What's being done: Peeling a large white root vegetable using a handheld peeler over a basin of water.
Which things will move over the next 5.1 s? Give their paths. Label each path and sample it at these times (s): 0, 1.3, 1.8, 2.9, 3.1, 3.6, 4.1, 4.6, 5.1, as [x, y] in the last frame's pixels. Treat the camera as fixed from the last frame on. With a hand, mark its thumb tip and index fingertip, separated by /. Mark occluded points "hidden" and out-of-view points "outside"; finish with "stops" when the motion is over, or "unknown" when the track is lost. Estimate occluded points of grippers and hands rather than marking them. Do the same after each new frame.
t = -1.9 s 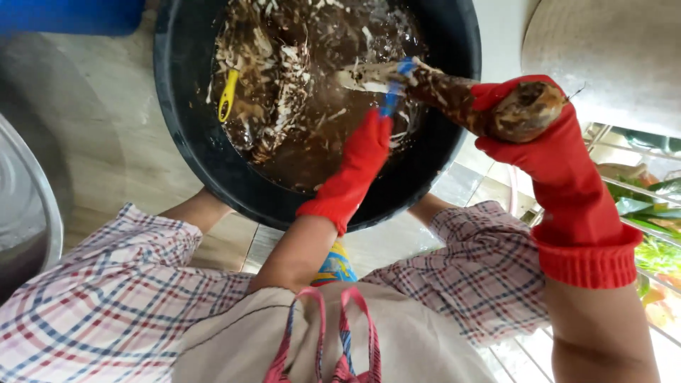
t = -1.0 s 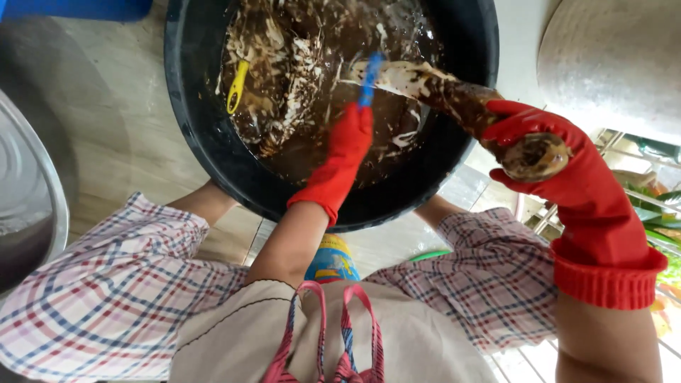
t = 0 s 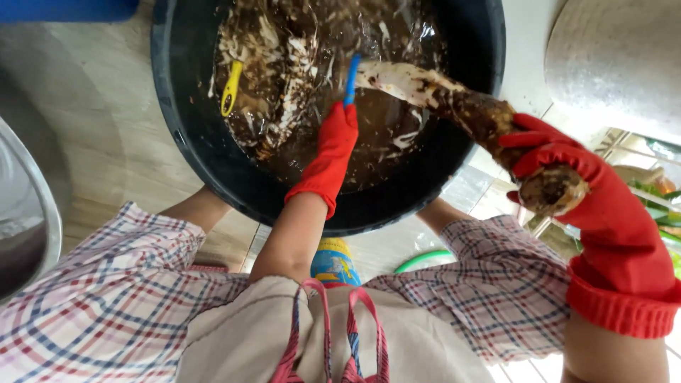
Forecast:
long white root vegetable: [473, 113] [470, 122] [436, 155] [393, 211] [397, 197] [408, 199] [434, 173] [447, 166] [444, 156]
blue peeler: [351, 81] [333, 116] [377, 91] [373, 229] [367, 202] [354, 147] [407, 137] [372, 71] [378, 97]
left hand: [349, 105]/[346, 111] [330, 136]/[321, 117] [392, 159]/[379, 116] [427, 234]/[392, 170] [412, 192]/[393, 169] [358, 175]/[345, 140] [385, 166]/[386, 137] [362, 110]/[362, 93] [371, 141]/[369, 113]
right hand: [517, 199]/[512, 165] [498, 152]/[514, 120] [519, 216]/[513, 214] [383, 300]/[411, 234] [382, 282]/[407, 228] [400, 249]/[419, 203] [436, 227]/[453, 161] [457, 223]/[457, 155] [456, 209]/[465, 153]

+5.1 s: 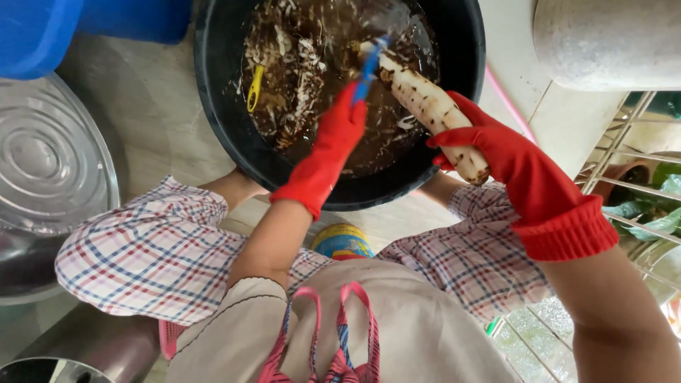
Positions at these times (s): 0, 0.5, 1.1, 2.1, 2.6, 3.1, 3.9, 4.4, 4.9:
long white root vegetable: [424, 100] [424, 93] [415, 93] [408, 113] [406, 120] [406, 128] [411, 123] [413, 122] [420, 125]
blue peeler: [368, 71] [374, 67] [345, 64] [313, 78] [312, 78] [313, 86] [360, 113] [322, 113] [343, 114]
left hand: [366, 110]/[363, 89] [367, 101]/[362, 81] [348, 92]/[343, 73] [315, 95]/[310, 82] [315, 99]/[310, 86] [312, 110]/[305, 99] [352, 143]/[347, 123] [326, 133]/[321, 121] [340, 133]/[334, 120]
right hand: [439, 142]/[446, 100] [439, 126]/[446, 88] [431, 145]/[444, 96] [429, 171]/[436, 104] [431, 181]/[430, 113] [450, 177]/[432, 118] [441, 173]/[455, 126] [456, 173]/[456, 131] [482, 161]/[446, 113]

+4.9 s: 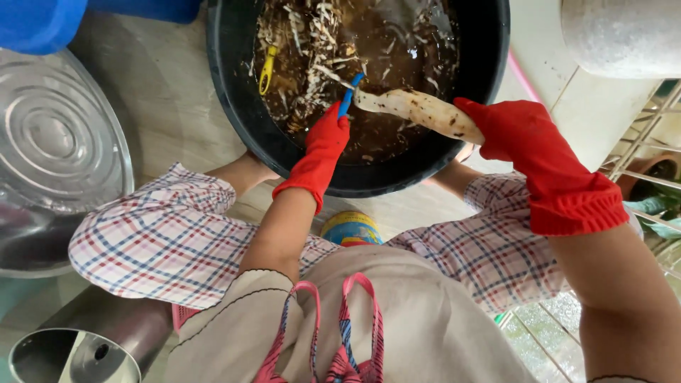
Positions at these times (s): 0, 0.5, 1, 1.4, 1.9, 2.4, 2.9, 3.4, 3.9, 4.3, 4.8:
long white root vegetable: [428, 111] [434, 103] [440, 109] [437, 106] [436, 106] [437, 104] [441, 101] [437, 91] [441, 94] [435, 89] [435, 77]
blue peeler: [349, 96] [371, 90] [381, 99] [402, 95] [361, 93] [362, 82] [353, 68] [370, 86] [365, 94] [362, 84] [352, 73]
left hand: [345, 116]/[339, 102] [361, 119]/[358, 101] [368, 123]/[370, 103] [379, 117]/[383, 97] [353, 108]/[357, 92] [355, 91]/[355, 79] [344, 90]/[343, 73] [354, 104]/[351, 87] [349, 113]/[348, 92] [350, 111]/[347, 89] [340, 101]/[335, 79]
right hand: [493, 150]/[456, 97] [458, 106]/[475, 122] [456, 94]/[482, 133] [490, 124]/[462, 103] [511, 124]/[451, 93] [514, 137]/[462, 94] [512, 124]/[450, 90] [526, 91]/[459, 67] [531, 105]/[464, 76] [510, 127]/[460, 78] [488, 137]/[459, 85]

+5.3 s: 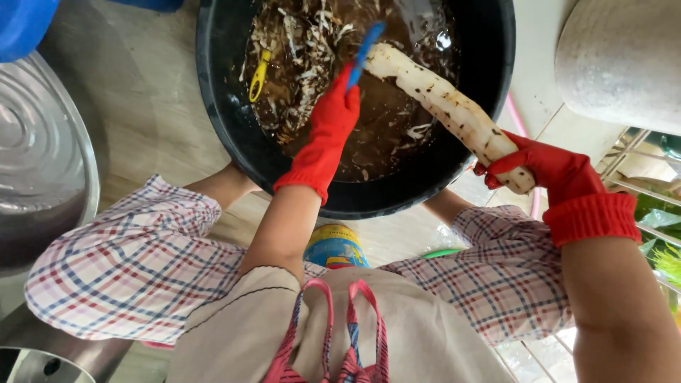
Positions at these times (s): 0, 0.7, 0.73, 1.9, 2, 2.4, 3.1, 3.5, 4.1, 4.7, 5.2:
long white root vegetable: [449, 105] [442, 109] [440, 109] [444, 97] [443, 93] [445, 98] [451, 90] [451, 87] [446, 86] stops
blue peeler: [363, 56] [391, 48] [401, 59] [358, 18] [367, 9] [356, 30] [421, 88] [385, 28] [369, 23] [352, 26] [337, 33]
left hand: [349, 86]/[344, 62] [374, 81]/[376, 50] [382, 87]/[386, 55] [355, 49]/[349, 28] [361, 45]/[355, 21] [357, 64]/[349, 41] [398, 112]/[405, 86] [374, 67]/[374, 39] [361, 55]/[359, 30] [354, 55]/[345, 36] [344, 57]/[334, 41]
right hand: [490, 175]/[470, 145] [462, 173]/[457, 144] [460, 173]/[454, 148] [458, 162]/[453, 135] [459, 160]/[455, 131] [462, 160]/[458, 128] [479, 136]/[473, 131] [488, 133]/[463, 132] [480, 140]/[462, 132] [480, 141]/[463, 135] [482, 135]/[460, 137]

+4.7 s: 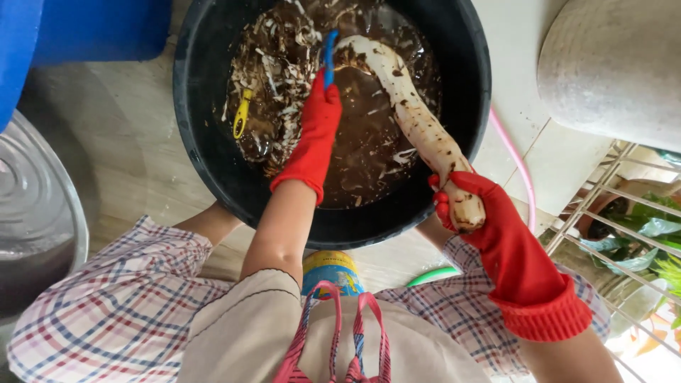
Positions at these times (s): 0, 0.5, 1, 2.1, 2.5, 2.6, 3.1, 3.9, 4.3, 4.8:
long white root vegetable: [417, 121] [415, 119] [420, 118] [441, 90] [440, 109] [442, 113] [451, 122] [450, 122] [449, 119] [437, 118]
blue peeler: [330, 59] [317, 64] [333, 53] [321, 51] [339, 116] [364, 104] [405, 90] [354, 72] [327, 71] [330, 63]
left hand: [334, 86]/[324, 68] [325, 87]/[315, 71] [339, 82]/[331, 63] [331, 71]/[319, 58] [343, 135]/[335, 120] [362, 135]/[359, 117] [391, 117]/[395, 97] [357, 96]/[347, 80] [333, 100]/[323, 82] [335, 88]/[326, 71]
right hand: [454, 176]/[440, 167] [455, 170]/[436, 169] [460, 165]/[436, 163] [486, 153]/[513, 140] [462, 128]/[503, 106] [468, 132]/[512, 110] [488, 144]/[525, 124] [485, 147]/[519, 123] [472, 150]/[509, 122] [459, 149]/[487, 117]

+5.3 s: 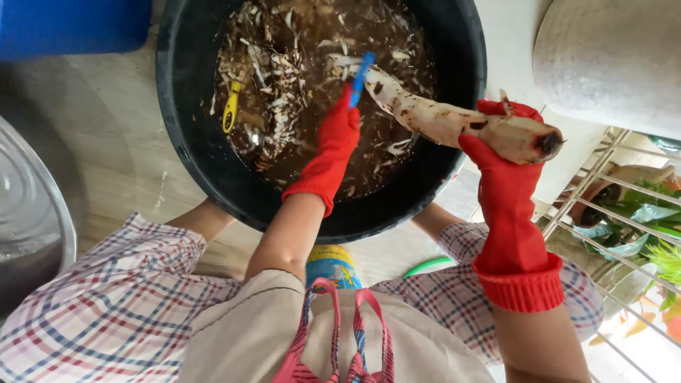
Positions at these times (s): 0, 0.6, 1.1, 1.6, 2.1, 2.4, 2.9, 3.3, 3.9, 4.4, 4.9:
long white root vegetable: [441, 121] [450, 118] [446, 121] [439, 121] [425, 132] [423, 142] [418, 137] [422, 128] [452, 166] [489, 186] [427, 198]
blue peeler: [361, 79] [349, 82] [326, 73] [360, 100] [377, 119] [383, 129] [320, 102] [307, 103] [333, 143] [338, 143] [323, 171]
left hand: [351, 107]/[346, 83] [343, 105]/[336, 82] [329, 92]/[327, 90] [362, 121]/[352, 108] [371, 159]/[367, 130] [368, 153]/[364, 125] [326, 122]/[319, 105] [317, 121]/[309, 107] [345, 130]/[345, 142] [368, 134]/[385, 151] [335, 198]/[347, 188]
right hand: [464, 136]/[507, 108] [518, 121]/[533, 99] [500, 124]/[522, 103] [481, 114]/[511, 96] [469, 124]/[476, 133] [470, 131]/[472, 137] [474, 132]/[474, 135] [482, 134]/[482, 147] [532, 176]/[512, 172] [421, 215]/[457, 164] [446, 192]/[475, 174]

